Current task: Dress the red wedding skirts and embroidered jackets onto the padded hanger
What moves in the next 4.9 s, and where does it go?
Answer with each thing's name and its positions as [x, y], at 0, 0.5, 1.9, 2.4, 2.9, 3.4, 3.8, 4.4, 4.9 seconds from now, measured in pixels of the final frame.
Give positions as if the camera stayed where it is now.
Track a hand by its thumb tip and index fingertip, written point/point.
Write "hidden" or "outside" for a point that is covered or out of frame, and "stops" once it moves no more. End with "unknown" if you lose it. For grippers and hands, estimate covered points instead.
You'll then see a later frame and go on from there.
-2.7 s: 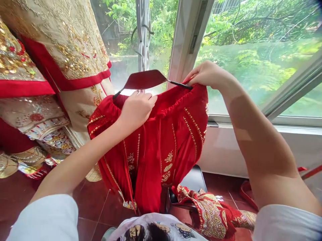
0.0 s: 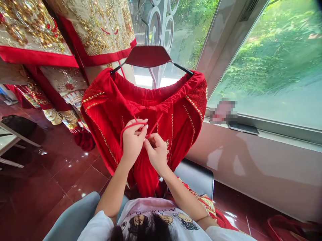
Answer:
red skirt with gold embroidery: [146, 134] [151, 129] [121, 121] [126, 124] [125, 124] [116, 122] [121, 124] [122, 123] [125, 120]
left hand: [146, 125]/[148, 121] [133, 126]/[125, 124] [116, 106]/[109, 107] [106, 70]/[104, 75] [105, 61]/[97, 66] [93, 83]/[94, 94] [115, 98]/[119, 103] [108, 78]/[98, 87] [103, 75]/[106, 76]
right hand: [144, 138]/[144, 142] [138, 136]/[138, 139] [152, 120]/[150, 120] [150, 107]/[146, 106] [140, 101]/[137, 100] [150, 103]/[148, 104] [147, 108]/[148, 114] [159, 96]/[162, 104] [147, 110]/[142, 108]

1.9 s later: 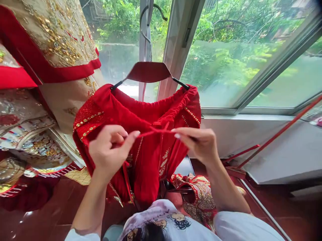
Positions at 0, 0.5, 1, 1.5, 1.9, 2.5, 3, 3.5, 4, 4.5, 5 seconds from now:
red skirt with gold embroidery: [143, 147] [148, 148] [137, 148] [139, 151] [142, 151] [149, 149] [154, 144] [150, 143] [152, 145] [154, 147] [154, 146]
left hand: [134, 132]/[124, 135] [101, 89]/[87, 95] [83, 76]/[71, 83] [93, 108]/[89, 123] [124, 121]/[128, 126] [120, 100]/[102, 114] [111, 96]/[114, 96] [156, 107]/[150, 107] [147, 111]/[149, 112] [140, 108]/[138, 105] [139, 107]/[137, 106]
right hand: [176, 133]/[172, 134] [171, 121]/[163, 121] [152, 118]/[145, 117] [170, 117]/[162, 119] [166, 123]/[167, 128] [178, 109]/[177, 116] [170, 125]/[162, 124] [153, 106]/[142, 100] [156, 106]/[150, 112] [165, 109]/[163, 110] [171, 107]/[171, 110]

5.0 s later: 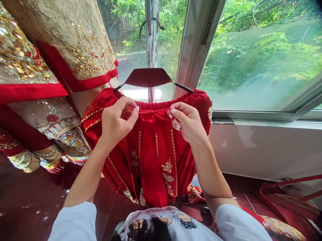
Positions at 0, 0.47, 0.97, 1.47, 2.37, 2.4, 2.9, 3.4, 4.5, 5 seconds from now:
red skirt with gold embroidery: [150, 147] [150, 146] [148, 145] [149, 144] [149, 142] [149, 142] [150, 142] [148, 142] [147, 141] [147, 138]
left hand: [138, 109]/[136, 108] [135, 110]/[131, 110] [141, 117]/[141, 102] [137, 119]/[132, 114] [147, 177]/[148, 175] [149, 178]/[150, 173] [150, 116]/[151, 120] [139, 135]/[141, 141] [158, 166]/[160, 180] [137, 147]/[143, 143]
right hand: [169, 110]/[172, 113] [169, 108]/[176, 105] [164, 118]/[160, 104] [162, 120]/[161, 123] [155, 133]/[157, 133] [153, 131]/[156, 132] [154, 127]/[157, 130] [150, 128]/[153, 135] [141, 148]/[143, 145] [142, 147]/[145, 148]

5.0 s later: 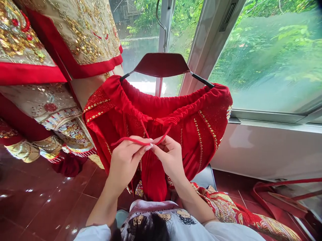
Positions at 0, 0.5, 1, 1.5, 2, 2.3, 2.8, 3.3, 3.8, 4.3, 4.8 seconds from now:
red skirt with gold embroidery: [155, 135] [156, 135] [157, 134] [157, 141] [160, 138] [160, 139] [158, 139] [160, 139] [161, 139] [156, 142] [153, 142]
left hand: [144, 145]/[150, 140] [145, 130]/[136, 127] [51, 149]/[78, 148] [164, 133]/[153, 141] [133, 99]/[124, 116] [148, 82]/[140, 107] [157, 113]/[145, 117] [137, 88]/[122, 102] [129, 99]/[131, 101] [162, 82]/[160, 82] [158, 95]/[159, 97]
right hand: [149, 145]/[151, 146] [149, 145]/[151, 146] [151, 144]/[155, 146] [164, 137]/[164, 135] [184, 107]/[183, 112] [179, 106]/[181, 112] [168, 111]/[174, 117] [193, 96]/[196, 104] [189, 114]/[195, 115] [171, 82]/[162, 84] [167, 89]/[160, 96]

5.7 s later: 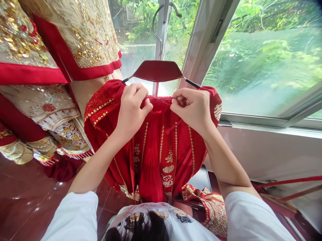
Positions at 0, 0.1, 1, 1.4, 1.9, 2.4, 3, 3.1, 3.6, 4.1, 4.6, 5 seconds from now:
left hand: [145, 100]/[148, 102] [147, 99]/[148, 102] [158, 99]/[154, 96] [147, 100]/[143, 103] [141, 106]/[132, 111] [146, 121]/[143, 115] [142, 125]/[146, 121] [150, 126]/[149, 121] [150, 123]/[150, 127] [149, 127]/[149, 126] [146, 124]/[145, 124] [143, 126]/[145, 129]
right hand: [174, 101]/[176, 104] [173, 101]/[174, 103] [175, 93]/[177, 89] [175, 95]/[177, 97] [171, 104]/[185, 106] [155, 123]/[149, 122] [154, 118]/[151, 120] [155, 121]/[152, 125] [155, 116]/[154, 122] [161, 115]/[157, 125] [160, 123]/[160, 131] [156, 127]/[157, 135]

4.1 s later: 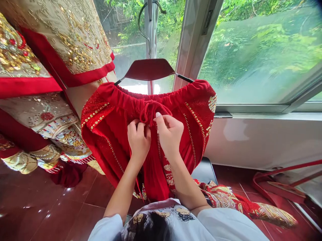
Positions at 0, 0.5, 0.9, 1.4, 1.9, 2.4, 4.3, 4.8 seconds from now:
red skirt with gold embroidery: [151, 139] [152, 138] [150, 139] [150, 140] [135, 129] stops
red embroidered jacket: [226, 201] [226, 201] [226, 201] [226, 201] [226, 201] [241, 200] [40, 239] [39, 128]
left hand: [146, 126]/[146, 125] [144, 123]/[143, 124] [140, 126]/[143, 128] [98, 103]/[99, 106] unknown
right hand: [156, 114]/[154, 124] [157, 121]/[158, 129] [154, 126]/[155, 133] [205, 92]/[211, 84] [271, 156]/[273, 151] [281, 206]/[284, 208] outside/[45, 200] unknown

